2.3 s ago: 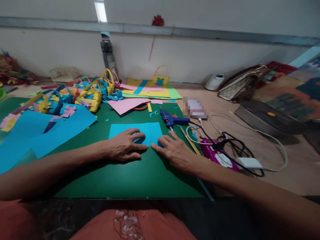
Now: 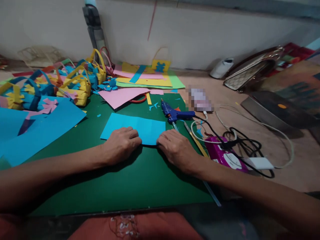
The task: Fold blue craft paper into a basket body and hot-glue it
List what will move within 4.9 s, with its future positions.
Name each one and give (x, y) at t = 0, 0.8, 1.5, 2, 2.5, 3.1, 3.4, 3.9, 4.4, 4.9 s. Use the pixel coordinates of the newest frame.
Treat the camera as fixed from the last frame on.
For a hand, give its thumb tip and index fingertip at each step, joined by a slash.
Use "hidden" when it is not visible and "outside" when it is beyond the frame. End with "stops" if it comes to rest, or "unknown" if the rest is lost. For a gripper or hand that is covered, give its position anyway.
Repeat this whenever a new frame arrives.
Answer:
right hand: (159, 143)/(159, 146) (159, 140)/(162, 147) (159, 140)/(162, 145) (163, 139)/(165, 145) (165, 140)/(166, 144) (162, 141)/(149, 136) (158, 146)/(144, 141) (169, 148)/(155, 143) (180, 152)/(166, 145) (160, 148)/(144, 143)

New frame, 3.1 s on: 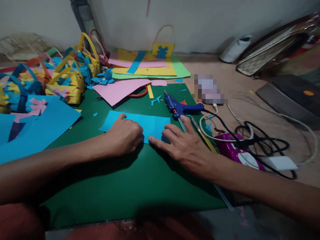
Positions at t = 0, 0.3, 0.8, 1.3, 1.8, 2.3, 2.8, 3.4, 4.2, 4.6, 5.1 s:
folded blue craft paper rectangle: (137, 128) (137, 128) (137, 128) (137, 129) (137, 128) (138, 128) (138, 130) (149, 134) (149, 136) (147, 134) (148, 132)
left hand: (140, 137)/(132, 142) (139, 137)/(132, 142) (140, 137)/(133, 141) (140, 138)/(134, 141) (139, 137)/(134, 141) (140, 137)/(135, 142) (140, 138)/(136, 142) (155, 144)/(149, 149) (128, 148)/(124, 152) (123, 142)/(119, 147) (121, 139)/(116, 144)
right hand: (167, 141)/(152, 136) (163, 146)/(147, 142) (175, 149)/(159, 143) (188, 153)/(172, 145) (165, 149)/(147, 144) (168, 151)/(152, 145) (190, 156)/(171, 148) (167, 150)/(160, 142) (160, 149)/(160, 149) (159, 143)/(162, 149) (158, 143)/(164, 148)

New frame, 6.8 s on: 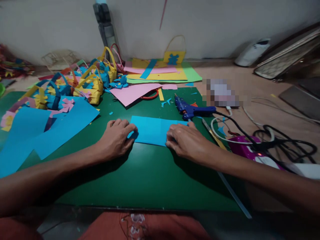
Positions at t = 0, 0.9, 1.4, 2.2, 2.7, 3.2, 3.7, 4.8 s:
left hand: (132, 136)/(137, 132) (132, 139)/(139, 141) (136, 136)/(132, 140) (135, 136)/(150, 129) (138, 140)/(159, 144) (138, 136)/(160, 146) (139, 140)/(161, 146) (127, 141)/(131, 136)
right hand: (169, 141)/(173, 146) (175, 148)/(177, 147) (170, 143)/(178, 146) (171, 145)/(178, 145) (170, 146)/(178, 144) (171, 147)/(177, 143) (171, 148)/(178, 143) (169, 144)/(176, 141)

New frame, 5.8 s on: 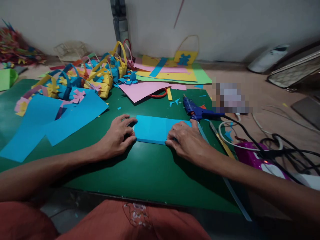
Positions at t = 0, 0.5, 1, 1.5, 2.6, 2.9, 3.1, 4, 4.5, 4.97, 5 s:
folded blue craft paper rectangle: (163, 131) (163, 131) (163, 131) (162, 131) (163, 130) (162, 129) (158, 127) (157, 125) stops
left hand: (136, 136)/(132, 140) (135, 136)/(131, 139) (134, 135)/(134, 136) (134, 139)/(156, 145) (120, 137)/(131, 139) (122, 134)/(130, 132) (141, 142)/(144, 136) (155, 165)/(155, 135) (153, 163)/(154, 137) (159, 163)/(161, 137) (161, 164)/(164, 138)
right hand: (168, 139)/(172, 145) (167, 137)/(173, 144) (167, 138)/(173, 145) (168, 139)/(172, 144) (167, 138)/(173, 144) (165, 138)/(170, 144) (158, 134)/(162, 139) (164, 140)/(158, 135) (184, 148)/(185, 149) (188, 149)/(190, 150) (188, 149)/(190, 150)

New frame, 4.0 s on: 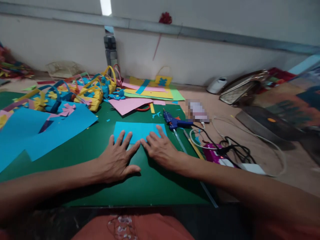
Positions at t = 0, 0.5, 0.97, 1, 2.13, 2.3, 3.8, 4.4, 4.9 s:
folded blue craft paper rectangle: (140, 133) (138, 134) (139, 133) (139, 133) (139, 132) (137, 131) (129, 132) stops
left hand: (139, 169)/(139, 143) (138, 168)/(138, 144) (143, 168)/(144, 144) (145, 168)/(146, 144) (136, 165)/(141, 143) (140, 166)/(144, 143) (133, 156)/(136, 144) stops
right hand: (146, 146)/(142, 142) (164, 151)/(164, 152) (167, 153)/(168, 154) (166, 152)/(168, 153) (155, 142)/(155, 147) (151, 141)/(154, 144) (161, 137)/(166, 139) (144, 138)/(151, 138) (163, 135)/(167, 137)

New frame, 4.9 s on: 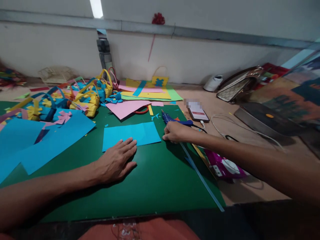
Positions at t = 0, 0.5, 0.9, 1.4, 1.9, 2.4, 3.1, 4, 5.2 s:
folded blue craft paper rectangle: (131, 135) (144, 136) (145, 135) (145, 135) (144, 135) (146, 135) (146, 137) (143, 137) (138, 137)
left hand: (135, 163)/(139, 149) (136, 143)/(139, 138) (147, 147)/(135, 152) (138, 147)/(125, 149) (118, 144)/(102, 148) (144, 145)/(132, 149) (144, 147)/(125, 148) unknown
right hand: (165, 138)/(169, 139) (161, 153)/(149, 146) (160, 153)/(151, 147) (160, 152)/(152, 148) (161, 151)/(151, 147) (159, 152)/(152, 148) (159, 155)/(154, 151) (160, 155)/(154, 151) (160, 155)/(154, 154)

